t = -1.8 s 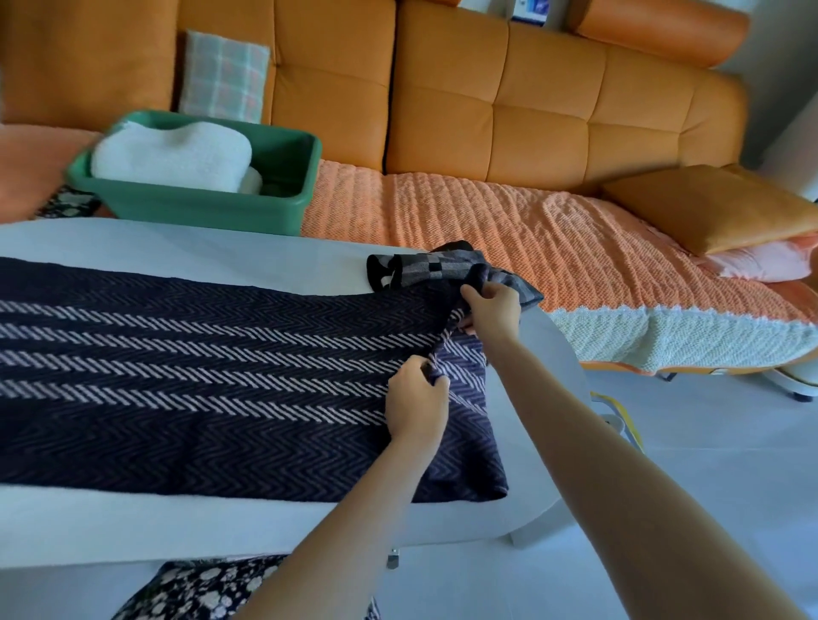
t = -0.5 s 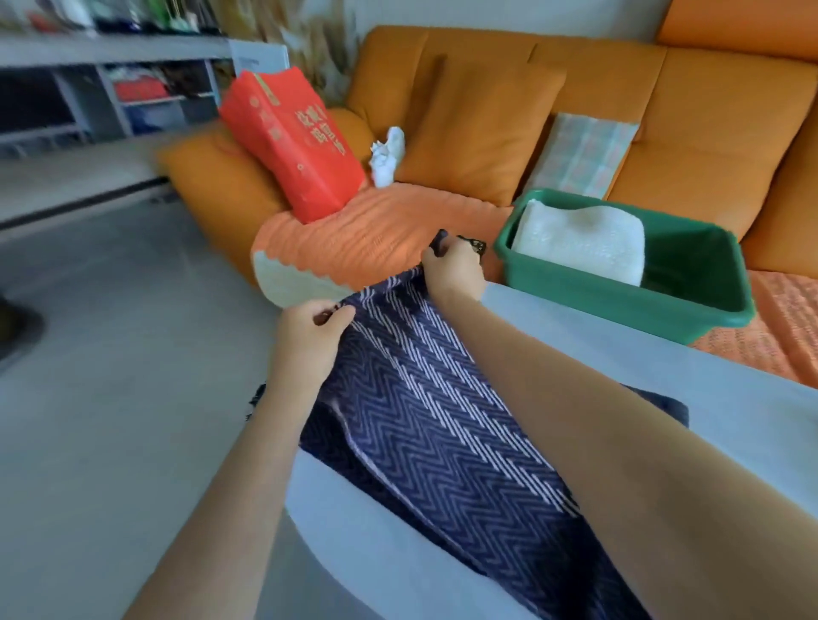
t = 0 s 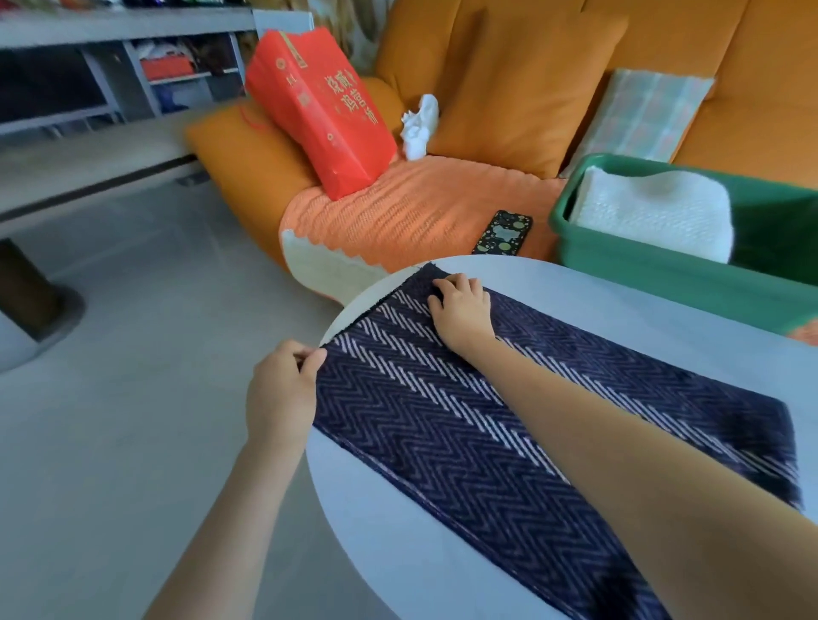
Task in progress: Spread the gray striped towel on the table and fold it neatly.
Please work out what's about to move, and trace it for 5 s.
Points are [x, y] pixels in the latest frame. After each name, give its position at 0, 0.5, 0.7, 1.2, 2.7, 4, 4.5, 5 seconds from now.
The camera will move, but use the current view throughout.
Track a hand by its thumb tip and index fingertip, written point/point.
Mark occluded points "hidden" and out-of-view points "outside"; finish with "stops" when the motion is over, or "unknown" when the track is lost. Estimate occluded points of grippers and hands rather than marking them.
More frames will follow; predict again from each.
dark gray striped herringbone towel: [524, 428] [540, 439] [536, 439] [538, 427] [565, 456] [620, 491] [630, 498] [581, 461]
left hand: [317, 345]/[314, 359] [408, 370]/[393, 339] [434, 402]/[409, 355] [694, 557]/[628, 507] [665, 554]/[637, 475] outside/[637, 487] outside outside
right hand: [433, 291]/[438, 276] [439, 329]/[447, 297] [457, 350]/[462, 314] [697, 488]/[662, 403] outside/[815, 512] outside outside outside

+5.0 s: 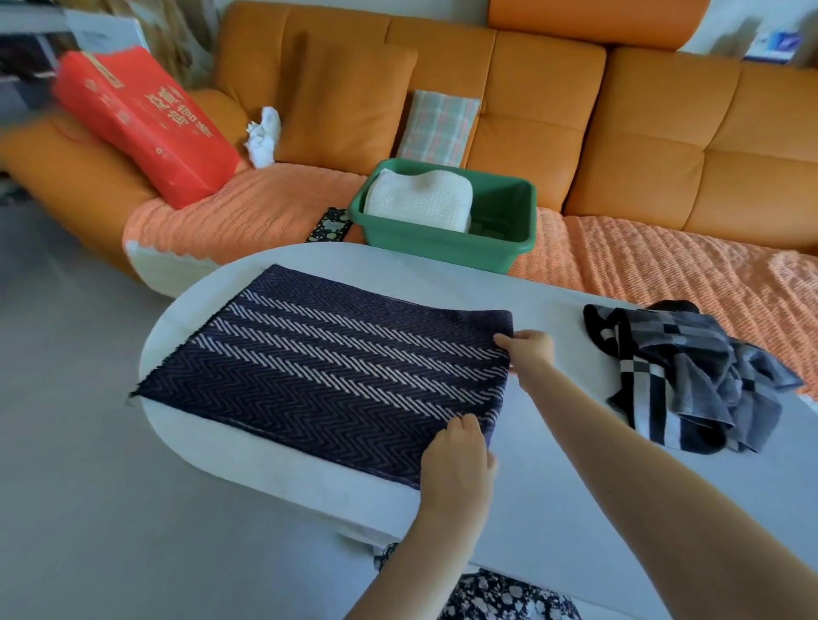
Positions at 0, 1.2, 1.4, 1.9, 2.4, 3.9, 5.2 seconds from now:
dark gray striped herringbone towel: [345, 364] [286, 360] [278, 343] [294, 347] [408, 380] [457, 425] [469, 370]
left hand: [478, 434]/[473, 430] [205, 366]/[200, 344] [285, 368]/[286, 348] [343, 433]/[333, 412] [451, 494]/[450, 470] [408, 518]/[409, 467] [442, 359]/[429, 329]
right hand: [492, 342]/[507, 347] [283, 288]/[288, 285] [331, 285]/[341, 270] [381, 309]/[399, 311] [499, 361]/[530, 349] [533, 487]/[522, 469] [511, 353]/[515, 342]

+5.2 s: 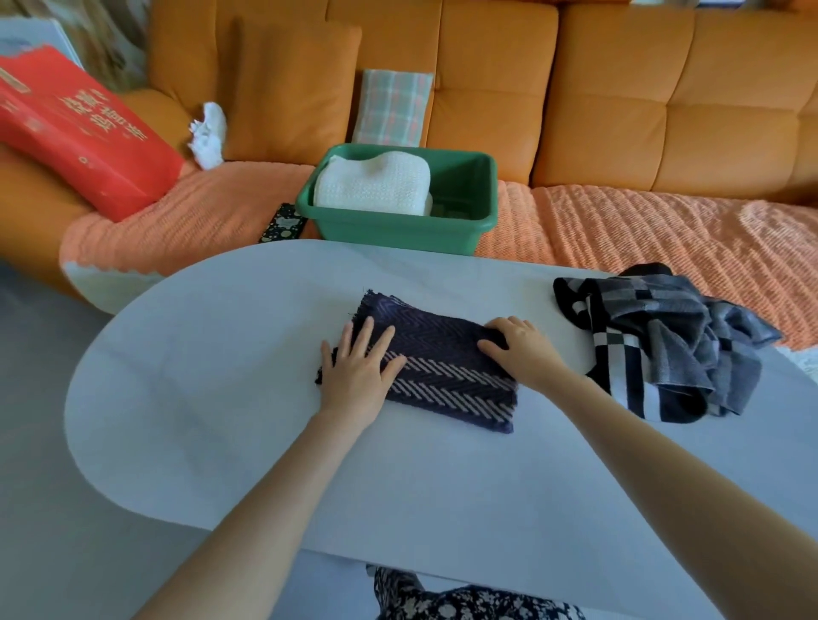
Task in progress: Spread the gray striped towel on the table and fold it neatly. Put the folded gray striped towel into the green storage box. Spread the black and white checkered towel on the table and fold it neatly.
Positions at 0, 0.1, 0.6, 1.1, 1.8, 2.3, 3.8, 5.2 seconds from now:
dark gray striped herringbone towel: [432, 364] [429, 376] [422, 395] [422, 376] [453, 169] [449, 204] stops
black and gray checkered towel: [662, 343] [662, 343] [662, 343] [662, 343] [662, 343] [662, 343] [650, 346] [592, 368]
left hand: [405, 355]/[391, 323] [383, 358]/[361, 325] [409, 394]/[362, 352] [401, 363]/[372, 341] [440, 162]/[427, 143] [435, 207]/[435, 197] [483, 336]/[475, 321] [475, 374]/[471, 364]
right hand: [480, 339]/[485, 326] [483, 361]/[487, 354] [450, 375]/[469, 371] [456, 352]/[448, 353] [485, 167]/[500, 138] [460, 215]/[463, 209] [592, 357]/[620, 313] [513, 412]/[507, 424]

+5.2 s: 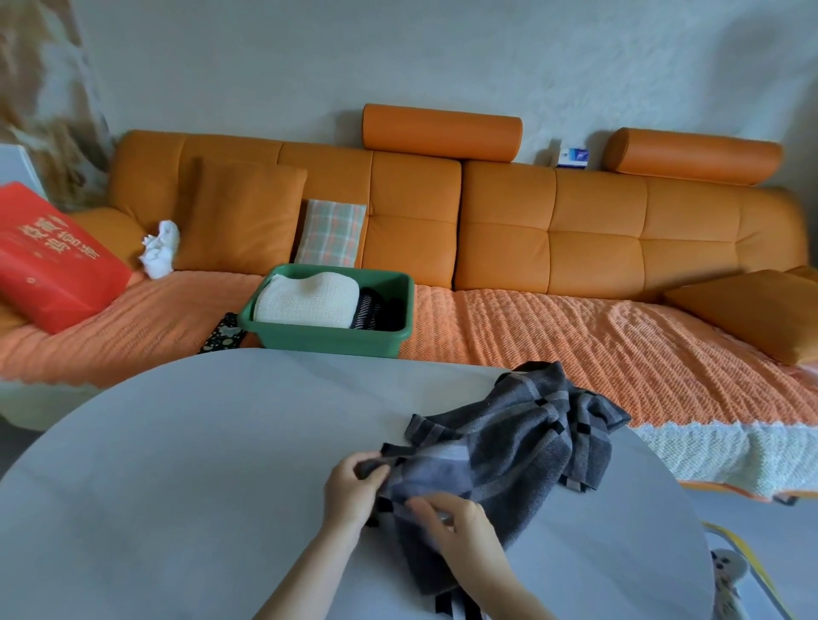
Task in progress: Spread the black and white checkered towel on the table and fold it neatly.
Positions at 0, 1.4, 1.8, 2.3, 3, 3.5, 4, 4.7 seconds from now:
black and gray checkered towel: [498, 454] [414, 468] [386, 462] [348, 475] [266, 490] [307, 469] [299, 480] [299, 472]
left hand: [384, 470]/[381, 461] [149, 476]/[148, 481] [127, 517]/[103, 530] [54, 515]/[29, 544] [73, 484]/[63, 477] [106, 514]/[86, 503] [72, 514]/[51, 473] [61, 511]/[38, 471]
right hand: [405, 503]/[400, 514] [229, 390]/[233, 392] [204, 445]/[214, 421] [183, 423]/[186, 412] [142, 363]/[147, 369] [135, 440]/[147, 412] [179, 410]/[202, 387] [222, 404]/[232, 387]

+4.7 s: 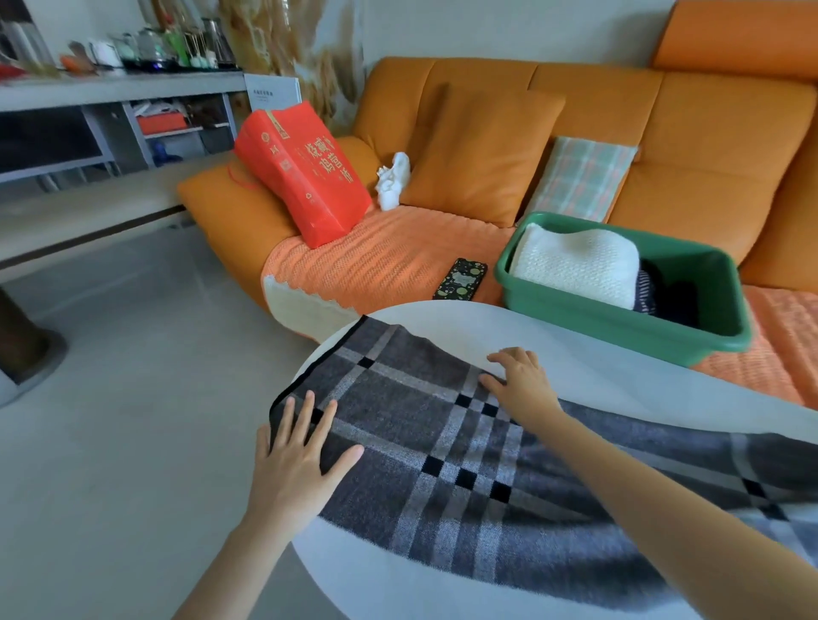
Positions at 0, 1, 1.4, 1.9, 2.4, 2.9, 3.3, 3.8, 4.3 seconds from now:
black and gray checkered towel: [543, 473] [695, 540] [708, 562] [666, 540] [647, 537] [618, 519] [598, 509] [587, 501] [555, 491]
left hand: [355, 449]/[328, 391] [640, 619]/[626, 615] [635, 569]/[623, 522] [586, 524]/[547, 482] [580, 519]/[544, 477] [584, 522]/[539, 481] [499, 467]/[462, 430] [470, 455]/[437, 422] [388, 425]/[355, 388]
right hand: [483, 369]/[490, 350] outside [796, 578]/[771, 565] [627, 449]/[634, 433] [630, 431]/[632, 409] [533, 398]/[547, 390] [521, 400]/[521, 382] [462, 399]/[464, 361] [435, 390]/[443, 355]

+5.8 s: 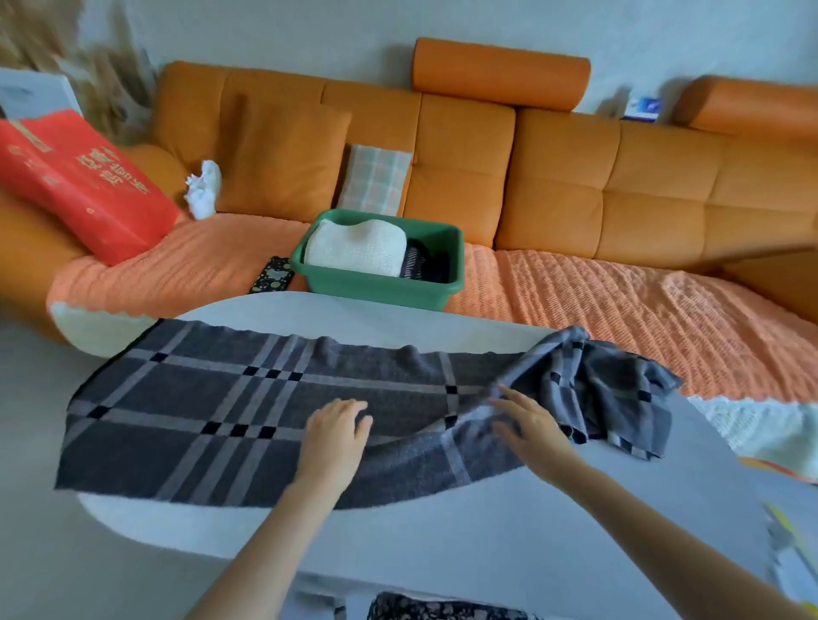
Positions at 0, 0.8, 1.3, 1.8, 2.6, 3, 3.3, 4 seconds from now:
black and gray checkered towel: [383, 409] [405, 419] [432, 431] [454, 437] [495, 442] [489, 440] [478, 438] [473, 439]
left hand: [367, 409]/[364, 393] [524, 478]/[529, 472] [556, 477]/[557, 445] [572, 487]/[548, 460] [606, 476]/[573, 451] [619, 513]/[592, 453] [602, 501]/[581, 469] [594, 499]/[572, 475]
right hand: [493, 422]/[484, 401] [628, 464]/[632, 472] [659, 454]/[663, 445] [700, 436]/[691, 436] [659, 448]/[668, 413] [650, 485]/[643, 441] [622, 449]/[622, 417] [723, 451]/[747, 480]

